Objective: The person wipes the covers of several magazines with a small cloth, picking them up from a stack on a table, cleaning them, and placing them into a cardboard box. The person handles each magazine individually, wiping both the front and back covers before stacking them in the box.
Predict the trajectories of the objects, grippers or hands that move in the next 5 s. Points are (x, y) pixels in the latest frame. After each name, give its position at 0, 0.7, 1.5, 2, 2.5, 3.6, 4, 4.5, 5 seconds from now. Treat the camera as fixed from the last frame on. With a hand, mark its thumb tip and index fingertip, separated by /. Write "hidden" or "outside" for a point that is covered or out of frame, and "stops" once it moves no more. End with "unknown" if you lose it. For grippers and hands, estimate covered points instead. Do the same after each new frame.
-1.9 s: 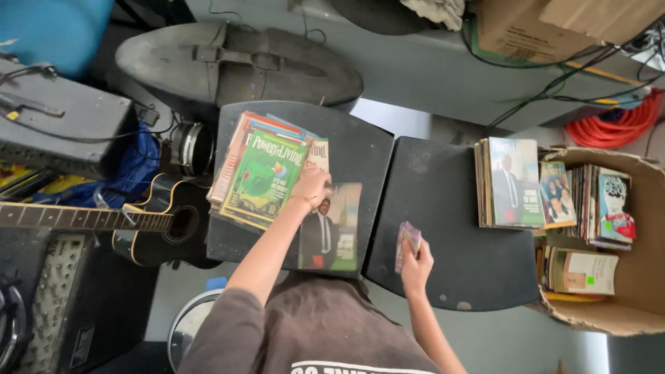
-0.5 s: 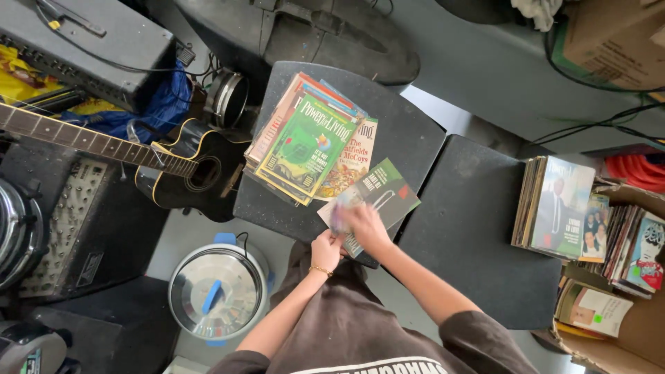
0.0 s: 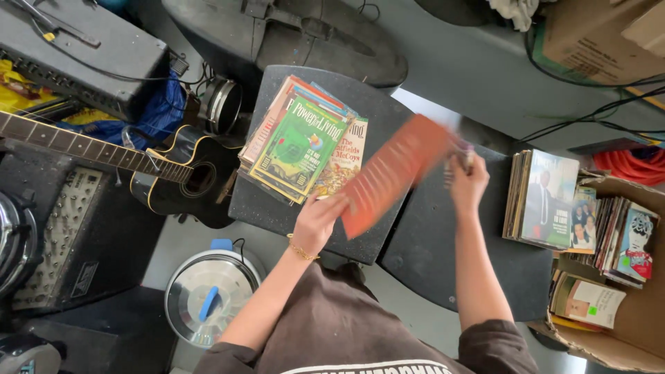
purple plaid cloth: (457, 161) (383, 152) (391, 191) (452, 232) (392, 189) (339, 219) (395, 190) (400, 193) (400, 193)
magazine with suited man on cover and orange back: (395, 175) (363, 212) (361, 209) (356, 211) (356, 197) (355, 211) (360, 208) (527, 229) (543, 209)
left hand: (334, 209)/(347, 201) (329, 232)/(339, 225) (326, 237)/(336, 225) (391, 216)/(402, 193) (329, 208)/(317, 203) (325, 230)/(318, 232) (357, 248)/(357, 248) (476, 291)/(488, 288) (473, 268)/(484, 265)
right hand: (451, 161)/(459, 153) (372, 164)/(376, 162) (393, 200)/(389, 196) (448, 229)/(454, 222) (388, 199)/(386, 192) (350, 218)/(340, 217) (411, 182)/(409, 171) (543, 226)/(554, 216) (562, 215)/(589, 203)

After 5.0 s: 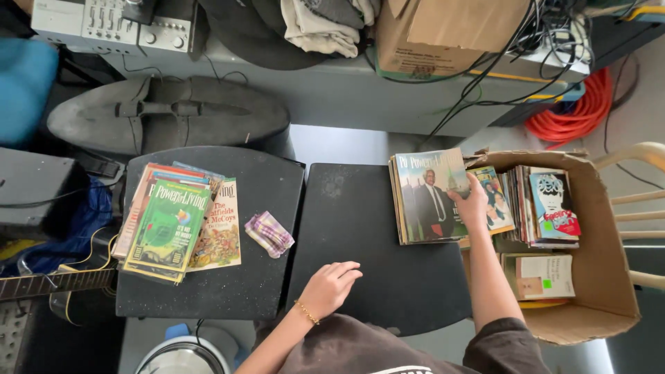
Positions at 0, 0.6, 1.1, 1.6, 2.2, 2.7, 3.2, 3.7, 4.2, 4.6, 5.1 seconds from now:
purple plaid cloth: (269, 234) (269, 234) (269, 234) (269, 234) (272, 228) (267, 218) (275, 216) (266, 211) (194, 230) (250, 192) (289, 209)
magazine with suited man on cover and orange back: (433, 195) (428, 195) (427, 195) (426, 195) (434, 182) stops
green Power for Living magazine: (169, 226) (169, 226) (169, 226) (169, 226) (169, 226) (185, 215) (186, 223) (243, 240) (257, 238) (250, 238) (245, 228)
left hand: (352, 281)/(358, 275) (345, 274)/(352, 267) (391, 244)/(397, 210) (401, 241)/(401, 203) (310, 249)/(313, 243) (206, 250)/(206, 235) (214, 250)/(216, 243) (252, 279)/(233, 254) (250, 283)/(233, 260) (252, 271)/(225, 245) (236, 251)/(228, 248)
right hand: (451, 195)/(469, 176) (438, 195)/(456, 177) (435, 195)/(456, 176) (434, 195)/(454, 177) (337, 220)/(334, 216) (275, 230)/(282, 205) (294, 224)/(295, 212) (284, 221)/(283, 216) (216, 228)/(214, 228) (273, 204)/(263, 183) (302, 208)/(306, 202)

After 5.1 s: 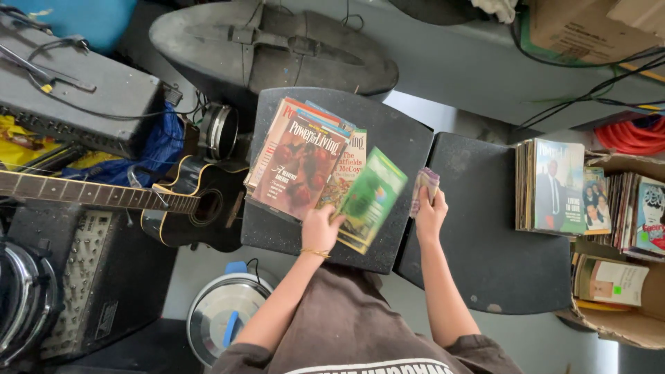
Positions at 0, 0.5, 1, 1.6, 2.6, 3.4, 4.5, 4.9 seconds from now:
purple plaid cloth: (424, 189) (369, 201) (341, 220) (418, 190) (357, 210) (406, 180) (350, 174) (376, 172)
green Power for Living magazine: (369, 198) (373, 220) (372, 226) (366, 228) (383, 222) (374, 219) (362, 231) (358, 225)
left hand: (345, 218)/(335, 214) (343, 230)/(338, 231) (336, 240)/(331, 239) (341, 239)/(336, 237) (359, 235)/(352, 240) (353, 237)/(353, 242) (363, 266)/(364, 259) (362, 266)/(364, 257)
right hand: (421, 189)/(424, 185) (371, 208)/(368, 203) (358, 219)/(346, 207) (414, 197)/(414, 193) (363, 219)/(359, 208) (409, 198)/(416, 186) (354, 185)/(349, 185) (382, 186)/(377, 185)

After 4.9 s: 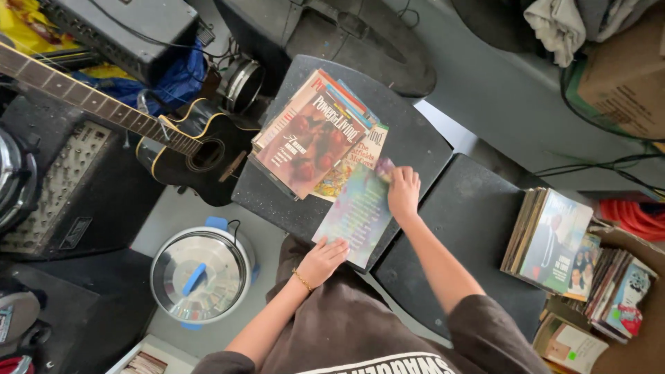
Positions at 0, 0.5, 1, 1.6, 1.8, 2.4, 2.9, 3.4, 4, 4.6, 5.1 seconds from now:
purple plaid cloth: (386, 169) (426, 166) (452, 218) (377, 155) (336, 205) (401, 188) (392, 197) (392, 197) (392, 197) (392, 197) (417, 197)
green Power for Living magazine: (355, 215) (362, 220) (386, 204) (361, 216) (365, 211) (349, 215) (433, 228) (556, 246) (529, 235) (534, 237) (568, 238)
left hand: (346, 257)/(350, 249) (365, 223)/(370, 212) (371, 187)/(360, 179) (342, 233)/(335, 250) (341, 231)/(335, 248) (330, 229)/(323, 244) (445, 285)/(465, 278) (480, 307)/(496, 305) (486, 297)/(496, 294) (481, 294)/(491, 291) (413, 217)/(414, 208)
right hand: (387, 185)/(384, 182) (421, 174)/(425, 174) (444, 218)/(450, 217) (379, 168)/(372, 168) (351, 205)/(343, 208) (400, 200)/(403, 192) (470, 237)/(469, 223) (592, 260)/(607, 246) (557, 248)/(579, 240) (566, 248)/(591, 244) (412, 220)/(430, 193)

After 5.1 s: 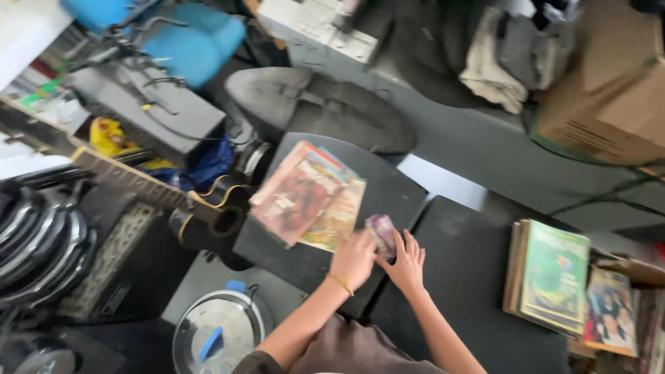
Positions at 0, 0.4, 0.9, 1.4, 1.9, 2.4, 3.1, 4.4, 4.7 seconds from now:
purple plaid cloth: (382, 235) (377, 226) (400, 247) (346, 235) (321, 247) (374, 243) (440, 270) (355, 226) (398, 219)
reddish-brown Power for Living magazine: (300, 195) (299, 199) (313, 212) (349, 238) (350, 238) (346, 244) (338, 253) (348, 248) (346, 235)
left hand: (373, 252)/(374, 244) (299, 245)/(302, 226) (319, 246)/(320, 245) (328, 270)/(323, 244) (325, 271)/(318, 248) (325, 276)/(321, 251) (380, 247)/(386, 241) (316, 254)/(306, 250) (316, 239)/(311, 234)
right hand: (381, 258)/(395, 230) (370, 238)/(384, 218) (402, 243)/(405, 240) (349, 242)/(349, 232) (339, 240)/(335, 229) (379, 248)/(372, 239) (436, 261)/(434, 264) (357, 238)/(350, 227) (401, 229)/(395, 216)

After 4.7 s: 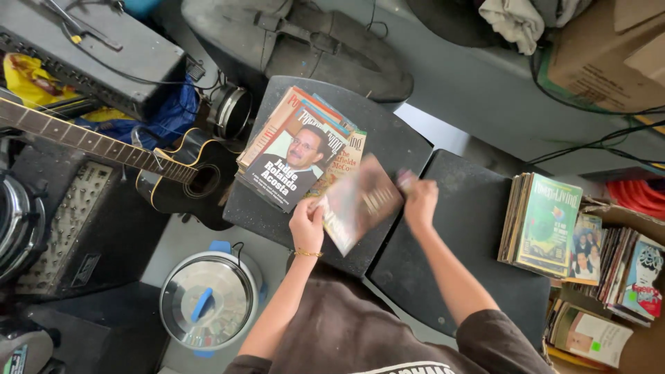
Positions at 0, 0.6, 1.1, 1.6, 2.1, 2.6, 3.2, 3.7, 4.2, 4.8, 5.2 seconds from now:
purple plaid cloth: (406, 182) (322, 220) (316, 226) (368, 187) (427, 222) (398, 191) (327, 186) (339, 225) (399, 181) stops
reddish-brown Power for Living magazine: (359, 204) (342, 207) (342, 206) (338, 211) (350, 219) (346, 197) (348, 210) (350, 211) (373, 198) (547, 236) (528, 231)
left hand: (323, 208)/(317, 202) (341, 256)/(344, 252) (344, 258)/(344, 253) (345, 264)/(345, 255) (363, 205)/(375, 171) (324, 228)/(320, 233) (331, 249)/(327, 254) (327, 247)/(327, 253) (385, 253)/(382, 252) (463, 297)/(482, 297) (462, 286)/(474, 284)
right hand: (410, 193)/(404, 180) (331, 215)/(333, 215) (331, 217)/(322, 217) (377, 194)/(368, 191) (419, 222)/(423, 215) (397, 203)/(394, 193) (329, 198)/(322, 194) (355, 219)/(340, 213) (411, 194)/(390, 193) (561, 243)/(582, 240) (538, 236)/(563, 224)

